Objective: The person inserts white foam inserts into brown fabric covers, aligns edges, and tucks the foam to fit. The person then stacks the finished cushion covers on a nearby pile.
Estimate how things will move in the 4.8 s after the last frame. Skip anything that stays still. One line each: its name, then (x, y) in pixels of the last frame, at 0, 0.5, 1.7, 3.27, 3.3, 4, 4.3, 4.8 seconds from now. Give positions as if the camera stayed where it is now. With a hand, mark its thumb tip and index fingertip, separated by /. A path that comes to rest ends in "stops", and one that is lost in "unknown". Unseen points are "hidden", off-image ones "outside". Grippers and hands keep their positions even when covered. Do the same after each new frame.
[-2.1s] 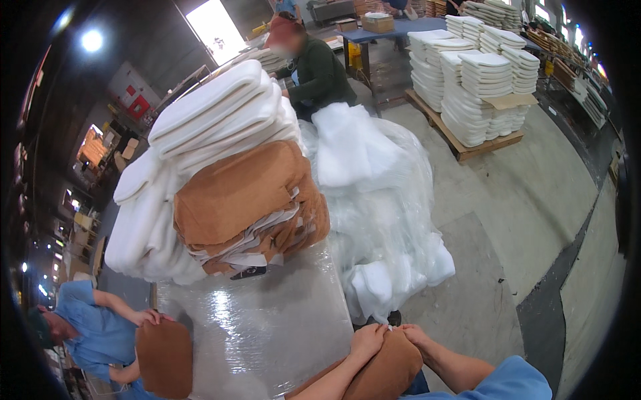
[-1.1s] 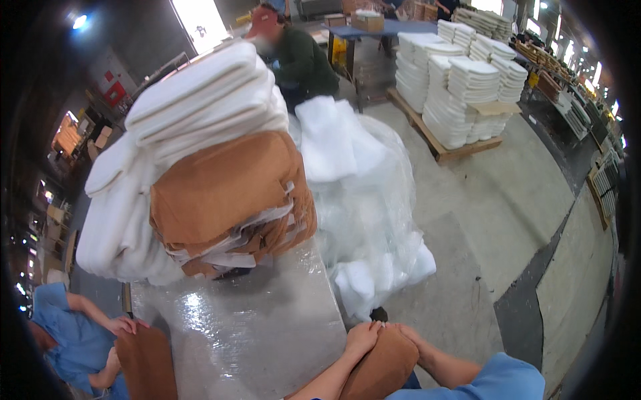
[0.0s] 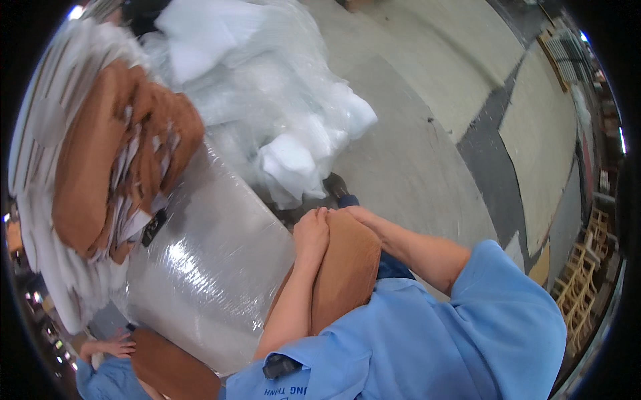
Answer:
brown fabric-covered cushion: (335, 280) (328, 296) (316, 283) (284, 294) (288, 289) (289, 281) (281, 282) (282, 281)
left hand: (324, 207)/(322, 216) (289, 267)/(287, 268) (264, 295)/(265, 292) (268, 243)/(271, 234) (275, 250)/(276, 243) (264, 224)/(273, 226) (259, 231)/(266, 231) (266, 238)/(269, 237)
right hand: (330, 208)/(327, 220) (322, 215)/(322, 227) (299, 211)/(305, 203) (285, 265)/(287, 254) (289, 268)/(293, 257) (322, 238)/(313, 244) (312, 224)/(297, 237) (307, 207)/(294, 221)

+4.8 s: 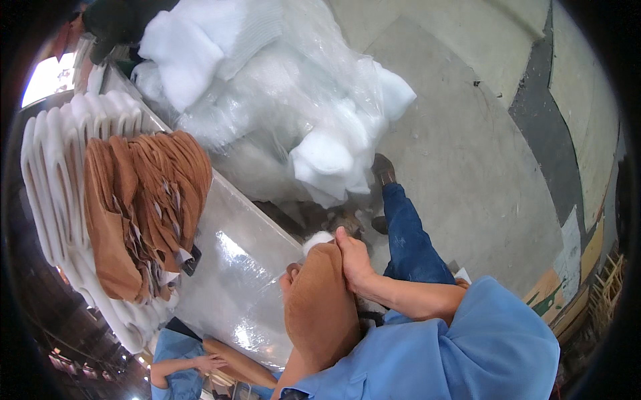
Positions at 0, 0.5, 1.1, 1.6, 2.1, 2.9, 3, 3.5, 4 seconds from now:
brown fabric-covered cushion: (320, 308) (320, 310) (327, 313) (327, 311) (341, 294) (390, 287) (392, 287) (350, 302) (358, 298)
left hand: (301, 265)/(306, 261) (330, 225)/(330, 224) (339, 246)/(336, 241) (344, 244)/(332, 241) (342, 218)/(336, 230) (373, 216)/(369, 220) (371, 218)/(367, 221) (346, 231)/(343, 245) (342, 213)/(348, 220)
right hand: (341, 228)/(329, 244) (346, 244)/(341, 253) (349, 244)/(344, 253) (351, 241)/(346, 250) (351, 210)/(343, 227) (377, 223)/(371, 228) (375, 222)/(371, 230) (356, 220)/(351, 237) (350, 233)/(349, 242)

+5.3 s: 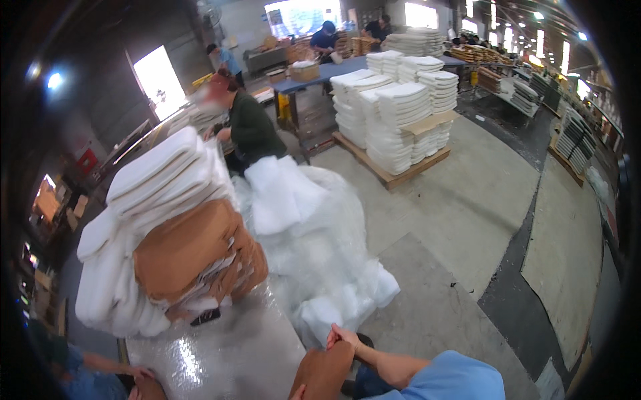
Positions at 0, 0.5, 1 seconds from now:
brown fabric-covered cushion: (324, 375) outside outside
left hand: (302, 373)/(308, 370) outside outside
right hand: (332, 319)/(325, 337) (338, 331)/(338, 342) (321, 354)/(336, 343)

